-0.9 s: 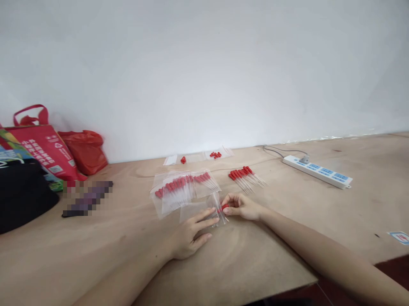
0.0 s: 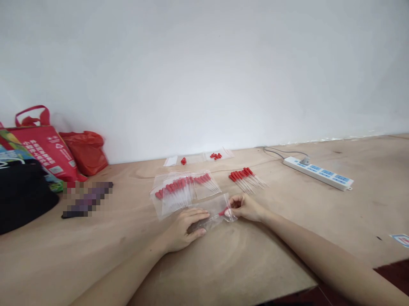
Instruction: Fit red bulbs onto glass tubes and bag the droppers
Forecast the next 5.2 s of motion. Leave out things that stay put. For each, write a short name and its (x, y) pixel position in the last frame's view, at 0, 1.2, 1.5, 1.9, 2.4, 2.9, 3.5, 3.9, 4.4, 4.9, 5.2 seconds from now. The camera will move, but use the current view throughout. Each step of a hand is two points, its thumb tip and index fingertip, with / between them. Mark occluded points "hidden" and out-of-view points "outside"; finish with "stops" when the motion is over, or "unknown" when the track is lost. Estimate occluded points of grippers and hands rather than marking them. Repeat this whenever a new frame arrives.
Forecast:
glass dropper with red bulb: hidden (239, 179) (241, 191) (237, 193) (220, 206) (215, 216) stops
glass dropper with red bulb: hidden hidden hidden hidden hidden hidden hidden (237, 179) (241, 189) (223, 202) (214, 211)
left hand: (205, 232)/(211, 217) (203, 231)/(204, 227) (203, 231)/(205, 227) (203, 230)/(205, 225) (203, 229)/(208, 214) (202, 228)/(208, 215) (202, 226)/(204, 224) (202, 228)/(204, 223) (202, 229)/(203, 223) (202, 228)/(206, 213) (201, 229)/(207, 212)
right hand: (225, 215)/(229, 213) (238, 180)/(236, 173) (238, 189)/(246, 175) (236, 187)/(243, 185) (226, 205)/(228, 205) (225, 209)/(229, 215) (237, 182)/(237, 182) (239, 184)/(234, 173) (240, 186)/(245, 177) (227, 199)/(232, 196) (222, 206)/(228, 203)

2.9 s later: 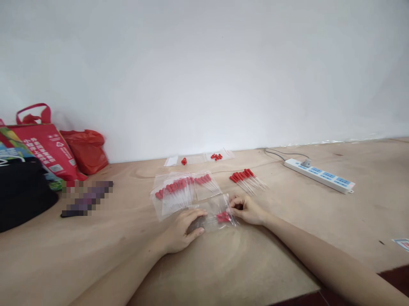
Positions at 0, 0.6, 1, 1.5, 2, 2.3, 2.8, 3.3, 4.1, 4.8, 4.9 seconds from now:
glass dropper with red bulb: hidden hidden (238, 181) (242, 191) (225, 203) (216, 212) stops
glass dropper with red bulb: hidden hidden hidden hidden hidden hidden hidden (243, 181) (239, 191) (216, 210) (216, 210)
left hand: (202, 230)/(209, 216) (202, 228)/(204, 225) (202, 230)/(204, 224) (202, 230)/(204, 225) (202, 230)/(207, 214) (202, 230)/(208, 214) (203, 230)/(210, 220) (202, 231)/(210, 220) (203, 231)/(209, 217) stops
right hand: (226, 211)/(230, 217) (238, 184)/(238, 184) (240, 185)/(235, 174) (241, 187)/(246, 178) (228, 200)/(233, 197) (223, 207)/(229, 204) (240, 185)/(237, 185) (239, 181)/(241, 176) (240, 183)/(245, 176) (222, 202)/(228, 201) (221, 205)/(226, 205)

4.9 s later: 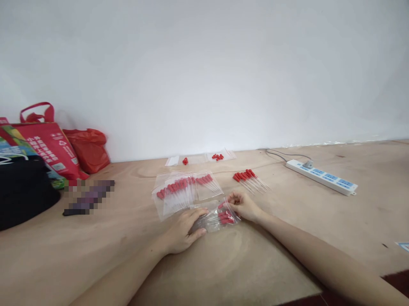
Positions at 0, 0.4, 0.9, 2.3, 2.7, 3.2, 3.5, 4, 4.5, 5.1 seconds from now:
clear zip bag: (215, 213) (215, 213) (215, 213) (215, 213) (214, 213) (214, 214) (214, 213) (216, 214) (223, 217) (219, 185)
glass dropper with red bulb: hidden hidden (239, 184) (225, 203) (215, 209) (215, 209) (215, 210) (212, 210) (218, 211) hidden
left hand: (204, 230)/(210, 214) (204, 231)/(213, 220) (203, 232)/(214, 223) (203, 232)/(214, 220) (203, 231)/(214, 219) (203, 231)/(213, 218) (203, 231)/(212, 218) (204, 231)/(213, 218) (204, 229)/(211, 217) (185, 204)/(185, 197)
right hand: (222, 206)/(227, 206) (239, 189)/(236, 188) (241, 185)/(239, 179) (225, 200)/(231, 199) (227, 196)/(227, 201) (226, 206)/(228, 201) (224, 203)/(225, 201) (225, 208)/(225, 196) (237, 210)/(236, 208) (223, 172)/(220, 166)

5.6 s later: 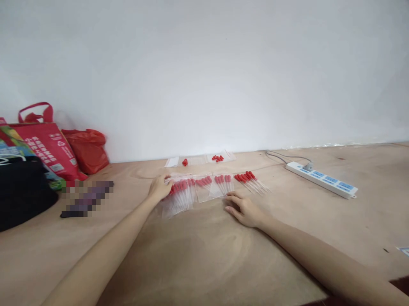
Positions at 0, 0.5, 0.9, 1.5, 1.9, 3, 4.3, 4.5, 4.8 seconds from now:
clear zip bag: hidden (169, 175) (177, 191) (198, 216) (202, 215) stops
glass dropper with red bulb: hidden hidden hidden hidden (248, 181) (238, 197) (222, 213) (219, 215) (216, 219)
left hand: (173, 181)/(171, 178) (173, 172)/(170, 170) (192, 187)/(193, 186) (206, 245)/(213, 224) (211, 243)/(216, 223) (209, 255)/(219, 231) (210, 254)/(220, 230) unknown
right hand: (228, 209)/(223, 202) (227, 209)/(223, 204) (228, 209)/(223, 204) (245, 183)/(244, 180) (244, 180)/(243, 174) (239, 190)/(244, 183) (228, 212)/(230, 209) (224, 218)/(227, 213) (223, 220)/(221, 217)

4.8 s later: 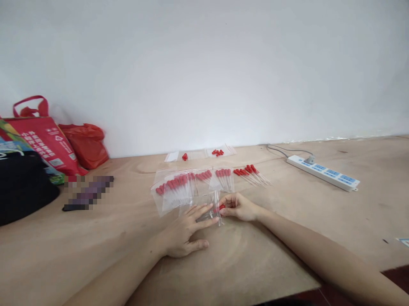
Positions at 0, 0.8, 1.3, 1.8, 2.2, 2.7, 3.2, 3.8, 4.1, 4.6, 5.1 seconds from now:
clear zip bag: (201, 209) (211, 209) (214, 208) (215, 206) (216, 206) (215, 206) (215, 206) (210, 209) stops
glass dropper with red bulb: hidden hidden hidden (242, 179) (245, 185) (242, 188) (231, 196) (215, 213) (212, 213) stops
glass dropper with red bulb: hidden hidden hidden hidden hidden hidden hidden hidden hidden (248, 178) (243, 185)
left hand: (208, 247)/(219, 219) (206, 242)/(218, 225) stops
right hand: (221, 213)/(219, 209) (225, 218)/(221, 217) (230, 207)/(228, 211) (248, 183)/(245, 180) (245, 186)/(242, 180) (241, 185)/(245, 171) (233, 190)/(238, 188) (227, 206)/(226, 209) (223, 209)/(225, 212) (249, 179)/(247, 176) (240, 184)/(245, 170)

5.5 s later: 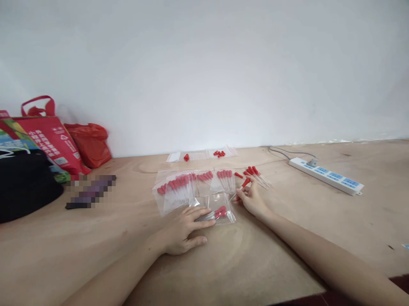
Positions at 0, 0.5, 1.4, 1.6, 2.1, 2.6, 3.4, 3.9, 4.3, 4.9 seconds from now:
glass dropper with red bulb: (240, 190) (223, 203) (212, 210) (212, 210) (212, 210) (212, 210) hidden hidden hidden hidden
glass dropper with red bulb: (244, 179) (244, 179) (244, 179) (244, 180) (242, 188) (238, 191) (220, 201) (213, 208) (210, 209) (213, 213)
right hand: (236, 188)/(244, 178) (228, 201)/(230, 200) (241, 185)/(238, 184) (249, 182)/(244, 175) (240, 188)/(251, 170) (236, 188)/(244, 182) (221, 200)/(223, 199) (218, 201)/(221, 202) (247, 181)/(245, 179) unknown

